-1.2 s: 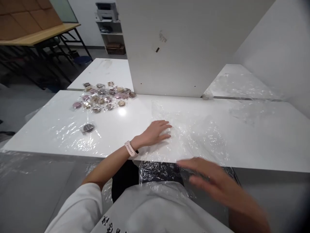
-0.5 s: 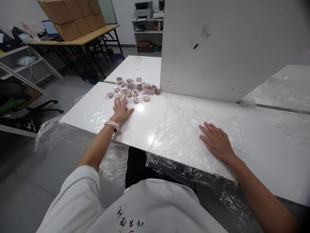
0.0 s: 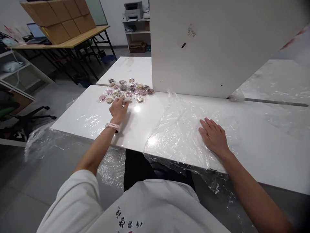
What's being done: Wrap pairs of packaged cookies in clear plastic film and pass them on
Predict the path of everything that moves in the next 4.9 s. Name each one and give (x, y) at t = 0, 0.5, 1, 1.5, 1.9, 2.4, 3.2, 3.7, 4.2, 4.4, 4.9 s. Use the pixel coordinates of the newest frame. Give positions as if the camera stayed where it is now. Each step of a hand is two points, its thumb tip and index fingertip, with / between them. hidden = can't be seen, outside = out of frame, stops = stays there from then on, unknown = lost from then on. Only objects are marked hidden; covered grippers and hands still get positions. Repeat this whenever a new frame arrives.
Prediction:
clear plastic film sheet: (189, 135) (189, 135) (195, 136) (205, 133) (202, 131) (190, 124) (190, 124) (189, 126) (190, 126) (192, 127) (200, 128)
dark round packaged cookie: (110, 118) (110, 118) (110, 118) (110, 118) (190, 143) (189, 144) (188, 135) (185, 131) (183, 132) (182, 133) (193, 133)
brown round packaged cookie: (165, 128) (195, 145) (197, 146) (197, 146) (197, 146) (197, 146) (194, 136) hidden hidden hidden hidden
left hand: (128, 101)/(126, 101) (191, 163)/(197, 137) (154, 149)/(155, 150) (210, 125)/(209, 128) (189, 146)/(200, 145) (186, 141)/(195, 143) (193, 133)/(189, 130) (172, 113)/(170, 117) (183, 125)/(183, 123) (185, 121)/(184, 121) (190, 143)/(200, 127)
right hand: (201, 127)/(200, 120) (202, 127)/(201, 118) (207, 175)/(202, 166) (212, 168)/(208, 166) (239, 171)/(235, 168) (196, 127)/(190, 126) (193, 141)/(192, 130) (195, 138)/(192, 133) (194, 138)/(194, 136) (198, 139)/(197, 144) (202, 135)/(203, 134)

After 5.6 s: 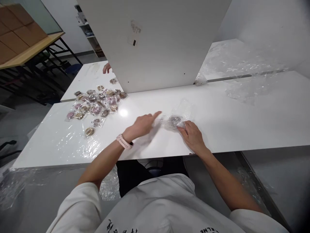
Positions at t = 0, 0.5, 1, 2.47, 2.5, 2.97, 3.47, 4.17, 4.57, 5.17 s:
clear plastic film sheet: (177, 119) (180, 124) (182, 117) (207, 71) (207, 71) hidden hidden hidden hidden hidden
clear plastic film sheet: (249, 89) (249, 89) (249, 89) (249, 89) (249, 89) (243, 95) (205, 113) (175, 133) (176, 131) (185, 127)
rectangular brown packaged cookie: hidden (110, 141) (110, 141) (110, 141) (110, 141) (110, 141) (110, 141) (110, 141) (114, 140) (136, 136)
left hand: (158, 128)/(161, 117) (199, 115)/(199, 111) (181, 118)/(173, 127) (170, 116)/(174, 110) (170, 116)/(174, 110) (171, 115)/(174, 110) (179, 129)/(171, 113) (121, 113)/(117, 103) (120, 139)/(118, 133) (119, 117)/(124, 114)
right hand: (178, 127)/(180, 129) (179, 129)/(178, 129) (181, 127)/(183, 120) (203, 76)/(215, 67) (199, 77)/(210, 68) (210, 111)/(212, 105) (220, 133)/(226, 120) (170, 122)/(168, 115) (172, 111)/(172, 106) (191, 104)/(195, 99)

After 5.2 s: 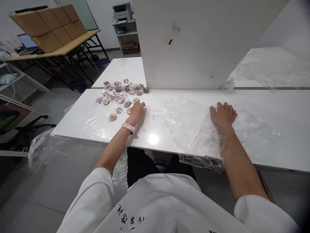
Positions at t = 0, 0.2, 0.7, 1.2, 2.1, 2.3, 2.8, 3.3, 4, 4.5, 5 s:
clear plastic film sheet: (203, 129) (201, 129) (201, 129) (204, 132) (200, 129) (200, 135) (197, 133) (197, 126) (206, 133) (205, 129) (171, 127)
rectangular brown packaged cookie: (155, 128) (163, 128) (186, 128) (182, 130) (174, 130) (172, 130) (171, 130) (171, 115) (179, 130) (182, 132) hidden
pink round packaged cookie: (144, 107) (154, 111) (193, 125) (191, 127) (181, 131) (183, 134) (176, 130) (177, 119) (183, 130) (178, 132) (174, 134)
left hand: (140, 108)/(145, 107) (155, 104)/(164, 100) (185, 158)/(193, 134) (170, 148)/(170, 149) (170, 133)/(175, 125) (171, 128)/(170, 123) (167, 134)/(171, 130) (166, 120)/(163, 119) (181, 131)/(178, 128) (176, 133)/(177, 134) (174, 146)/(178, 136)
right hand: (213, 107)/(219, 104) (208, 108)/(212, 103) (230, 112)/(232, 101) (213, 162)/(211, 156) (186, 138)/(181, 128) (187, 130)/(183, 131) (179, 135)/(176, 127) (180, 117)/(180, 117) (187, 132)/(181, 127) (206, 133)/(206, 129) (175, 151)/(169, 134)

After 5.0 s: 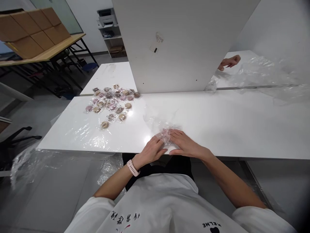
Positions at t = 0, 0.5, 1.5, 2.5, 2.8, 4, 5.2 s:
clear plastic film sheet: (164, 129) (169, 130) (168, 123) (231, 89) hidden hidden hidden
pink round packaged cookie: (166, 136) (172, 135) (170, 126) hidden hidden hidden hidden
clear plastic film sheet: (286, 91) (286, 91) (286, 91) (286, 91) (286, 91) (166, 141) (177, 145)
left hand: (167, 148)/(170, 138) (163, 142)/(171, 139) (169, 124)/(166, 117) (162, 106)/(165, 109) (162, 107)/(165, 109) (149, 121)/(149, 113) (138, 121)/(140, 116)
right hand: (168, 153)/(162, 137) (174, 139)/(170, 136) (168, 127)/(166, 119) (224, 92)/(234, 86) (209, 85)/(210, 77) (173, 158)/(170, 155) unknown

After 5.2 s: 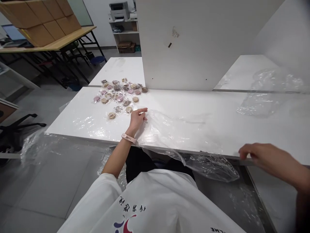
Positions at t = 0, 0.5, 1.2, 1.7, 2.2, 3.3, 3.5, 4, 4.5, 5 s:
clear plastic film sheet: (184, 139) (171, 130) (182, 124) (182, 124) (182, 124) (184, 117) (184, 117) (182, 122) stops
golden round packaged cookie: (112, 116) (112, 116) (112, 116) (112, 116) (112, 116) (171, 127) (170, 126) (167, 128) stops
dark patterned packaged cookie: (118, 109) (118, 109) (118, 109) (118, 109) (118, 109) (179, 127) (180, 126) (179, 129) (181, 127) (178, 128)
left hand: (145, 114)/(148, 110) (131, 107)/(128, 101) (118, 109)/(118, 106) (186, 133)/(189, 128) (152, 146)/(156, 141) (170, 133)/(175, 126) (168, 126)/(170, 124) (167, 129)/(167, 124) (166, 121)/(165, 121) (151, 121)/(144, 113)

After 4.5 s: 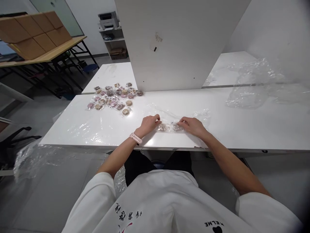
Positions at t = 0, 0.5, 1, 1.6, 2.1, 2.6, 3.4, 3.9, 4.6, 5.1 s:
clear plastic film sheet: (174, 120) (175, 122) (186, 125) (176, 124) (173, 121) (170, 124) (166, 115) (229, 74) hidden hidden
golden round packaged cookie: (163, 127) (162, 127) hidden hidden (167, 126) (166, 124) (163, 116) hidden hidden hidden
clear plastic film sheet: (252, 87) (252, 87) (252, 87) (252, 87) (252, 87) (252, 87) (252, 87) (252, 87) (250, 97) (222, 120)
left hand: (160, 121)/(159, 122) (145, 122)/(138, 115) (168, 127)/(168, 123) (169, 133)/(172, 127) (161, 128)/(167, 123) (162, 121)/(164, 118) (160, 105)/(160, 108) (157, 103)/(159, 106) (158, 104)/(160, 107) (178, 139)/(184, 135)
right hand: (178, 122)/(180, 125) (173, 133)/(168, 127) (171, 133)/(167, 127) (186, 128)/(185, 131) (176, 127)/(169, 126) (175, 121)/(174, 119) (166, 119)/(162, 112) (230, 74)/(225, 73) (210, 119)/(214, 116) (226, 124)/(235, 117)

